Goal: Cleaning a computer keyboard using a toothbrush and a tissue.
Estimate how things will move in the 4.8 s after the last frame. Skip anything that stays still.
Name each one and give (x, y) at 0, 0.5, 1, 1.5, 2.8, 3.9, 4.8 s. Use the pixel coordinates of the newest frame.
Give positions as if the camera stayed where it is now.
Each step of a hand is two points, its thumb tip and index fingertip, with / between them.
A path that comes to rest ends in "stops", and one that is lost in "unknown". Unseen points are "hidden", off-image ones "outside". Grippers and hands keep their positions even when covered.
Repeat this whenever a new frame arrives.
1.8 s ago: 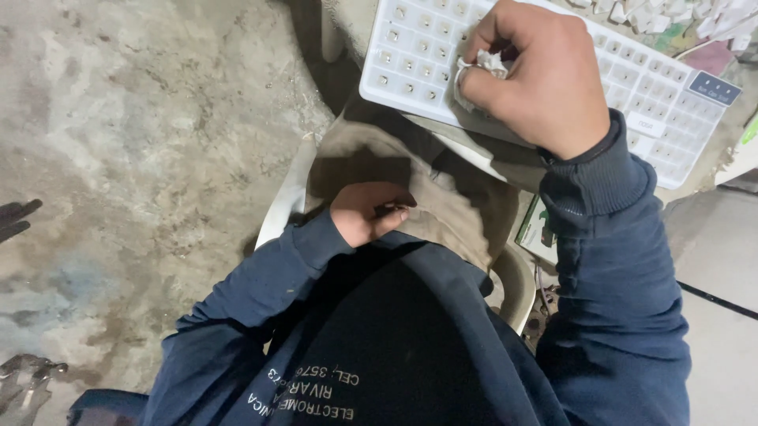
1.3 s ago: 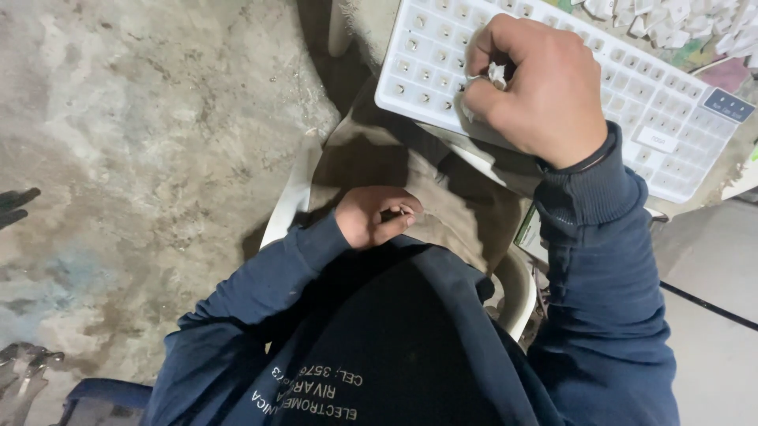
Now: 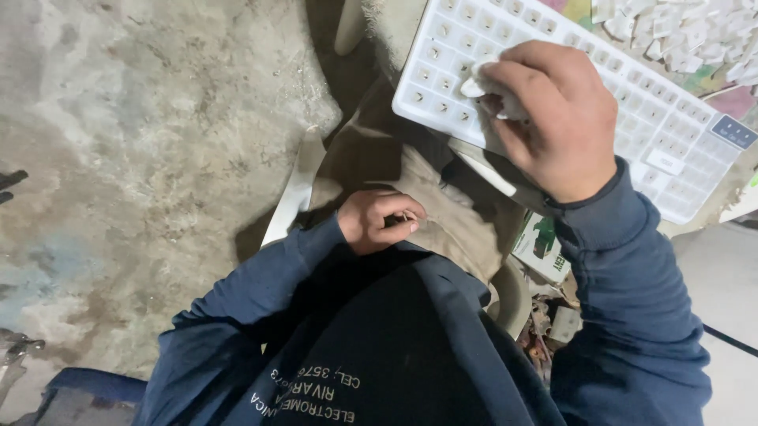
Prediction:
crumpled white tissue: (483, 85) (457, 87) (471, 91) (530, 58) (498, 121) (493, 110) (513, 119)
left hand: (413, 225)/(419, 216) (412, 224)/(418, 214) (413, 226)/(420, 217) (407, 223)/(417, 212) (469, 118)/(523, 94) (474, 97)/(505, 86) (503, 109)/(530, 97)
right hand: (499, 110)/(495, 69) (474, 118)/(462, 82) (495, 106)/(486, 85) (537, 73)/(526, 45) (457, 254)/(455, 245) (464, 256)/(460, 245) (456, 256)/(454, 243)

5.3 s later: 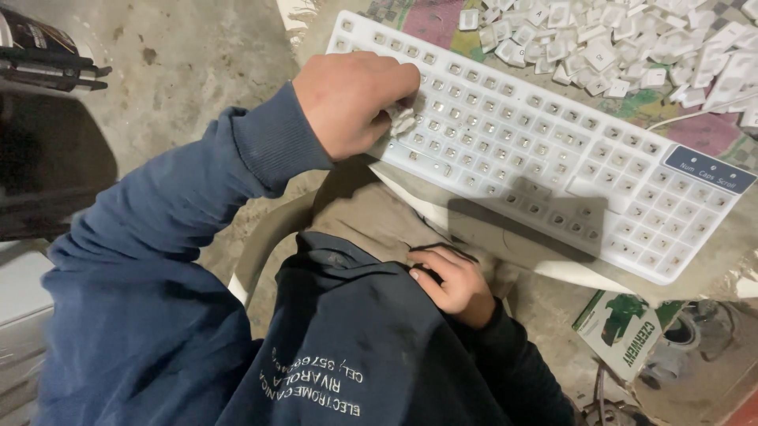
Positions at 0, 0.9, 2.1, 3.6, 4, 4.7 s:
crumpled white tissue: (400, 118) (423, 117) (444, 120) (454, 104) stops
left hand: (385, 113)/(403, 95) (405, 123)/(425, 103) (422, 120)/(458, 100) (431, 121)/(455, 83) (416, 113)/(446, 92) (419, 111)/(443, 94)

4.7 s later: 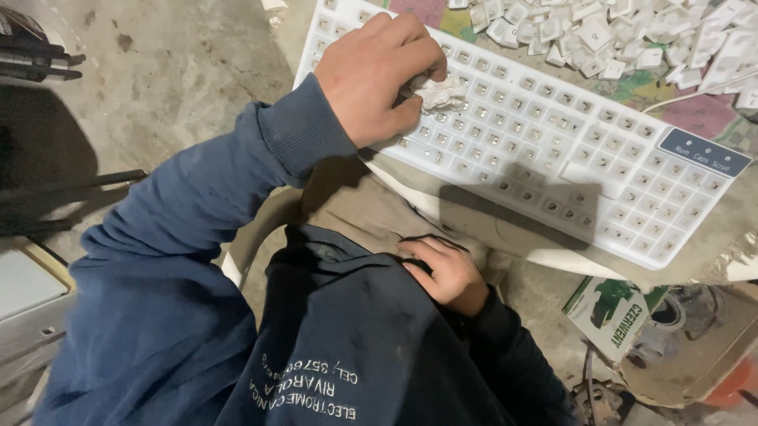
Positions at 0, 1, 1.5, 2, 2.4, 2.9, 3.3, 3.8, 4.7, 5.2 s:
crumpled white tissue: (441, 93) (454, 99) (455, 99) (465, 110) (466, 104) (367, 79) (417, 116) (476, 121) (495, 140) (321, 218)
left hand: (405, 98)/(429, 79) (426, 106)/(447, 81) (429, 103)/(447, 79) (437, 115)/(453, 94) (440, 109)/(454, 86) (338, 82)/(342, 67) (391, 121)/(396, 103) (436, 116)/(454, 109) (458, 132)/(479, 123) (324, 202)/(316, 196)

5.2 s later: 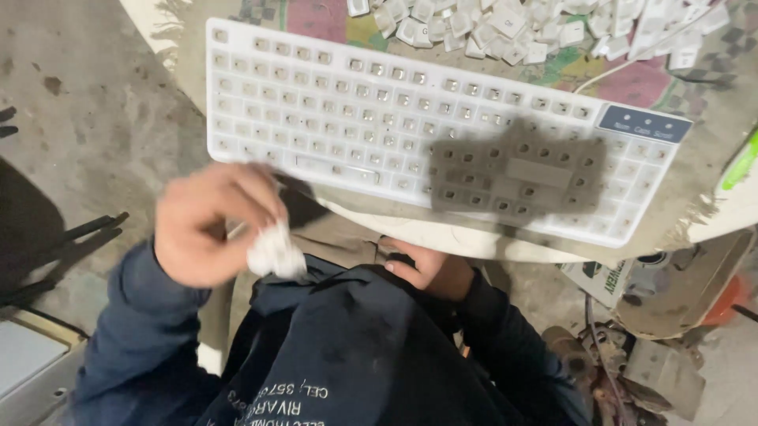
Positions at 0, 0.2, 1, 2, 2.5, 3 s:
crumpled white tissue: (276, 253) (327, 279) (370, 249) hidden hidden hidden
green and white toothbrush: (743, 163) hidden hidden hidden outside outside
left hand: (276, 236)/(266, 231) (325, 276)/(324, 267) (372, 258)/(393, 237) (359, 281)/(376, 273) (286, 207)/(296, 195) (316, 247)/(321, 234)
right hand: (389, 266)/(385, 242) (391, 265)/(389, 246) (373, 262)/(368, 247) unknown

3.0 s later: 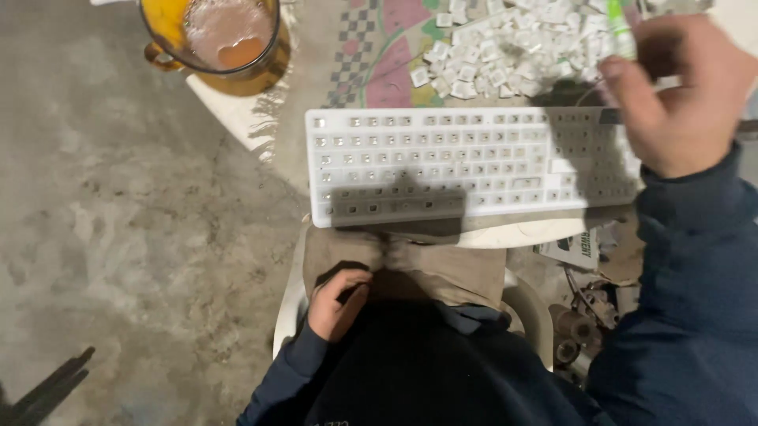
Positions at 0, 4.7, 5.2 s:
green and white toothbrush: (618, 30) hidden (232, 30)
amber glass mug: (221, 33) hidden outside

